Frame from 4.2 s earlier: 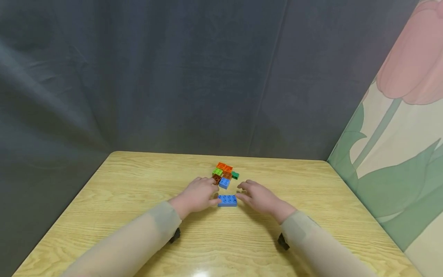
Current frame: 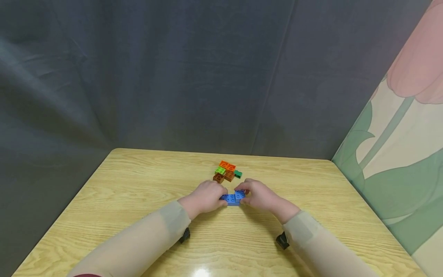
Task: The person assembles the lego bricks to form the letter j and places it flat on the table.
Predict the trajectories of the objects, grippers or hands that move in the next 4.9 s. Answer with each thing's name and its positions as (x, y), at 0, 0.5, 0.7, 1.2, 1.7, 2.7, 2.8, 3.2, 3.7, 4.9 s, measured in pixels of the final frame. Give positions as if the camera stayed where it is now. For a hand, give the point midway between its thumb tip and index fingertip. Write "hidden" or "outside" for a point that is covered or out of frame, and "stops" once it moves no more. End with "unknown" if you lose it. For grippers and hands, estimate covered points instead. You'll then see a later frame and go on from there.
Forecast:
brown square brick: (218, 178) (218, 178) (218, 178) (218, 178) (218, 178) (221, 176) (220, 176) (216, 180) (218, 184) (220, 194)
left hand: (231, 202) (231, 203) (231, 203) (231, 203) (230, 195) (227, 179) (226, 179) (223, 183) (226, 186) (230, 196)

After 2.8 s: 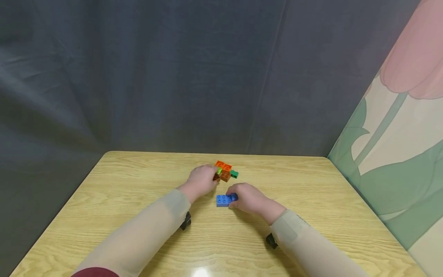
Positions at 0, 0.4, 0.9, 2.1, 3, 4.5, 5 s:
brown square brick: (216, 177) (212, 181) (214, 185) (216, 196) (218, 197) hidden hidden
left hand: (222, 179) (219, 183) (222, 187) (227, 197) (227, 199) (231, 202) (230, 202)
right hand: (232, 202) (232, 202) (233, 202) (233, 202) (233, 202) (233, 202) (232, 191)

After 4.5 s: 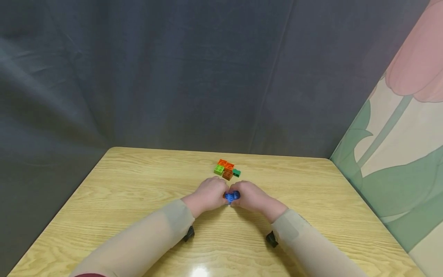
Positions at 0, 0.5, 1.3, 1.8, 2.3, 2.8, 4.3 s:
brown square brick: (227, 175) (227, 175) (228, 173) (229, 175) (232, 176) (239, 181) (239, 192)
right hand: (234, 201) (233, 189) (232, 174) (232, 176) (236, 177) (242, 181) (243, 191)

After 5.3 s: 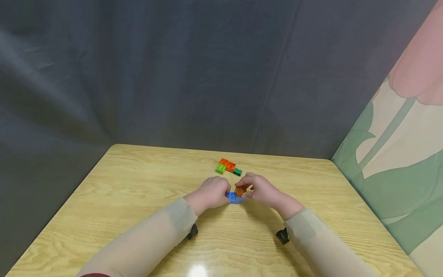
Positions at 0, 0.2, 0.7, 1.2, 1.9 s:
right hand: (244, 192) (244, 191) (243, 187) (240, 173) (224, 169)

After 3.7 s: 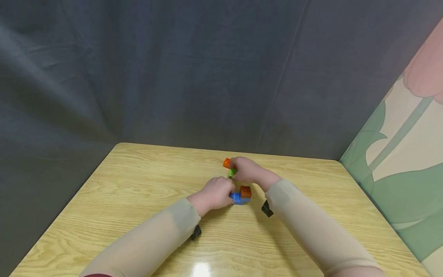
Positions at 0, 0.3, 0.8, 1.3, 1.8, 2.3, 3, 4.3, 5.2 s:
lime green square brick: (233, 173) (238, 175) (244, 181) (246, 186) stops
right hand: (237, 174) (241, 176) (247, 183) (250, 187) (249, 188) (250, 188) (249, 189) (246, 185) (243, 168)

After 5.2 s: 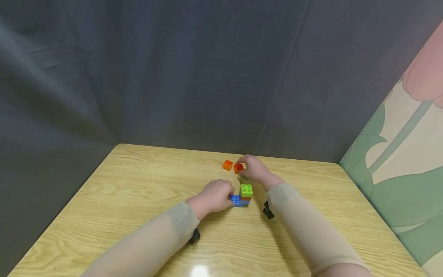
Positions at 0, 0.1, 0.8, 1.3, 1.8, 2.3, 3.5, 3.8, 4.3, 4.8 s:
orange square brick: (239, 168) (239, 168) (237, 171) (237, 171) (241, 170) (248, 170) (250, 183) stops
right hand: (243, 170) (242, 171) (240, 174) (239, 174) (242, 171) (248, 168) (253, 179) stops

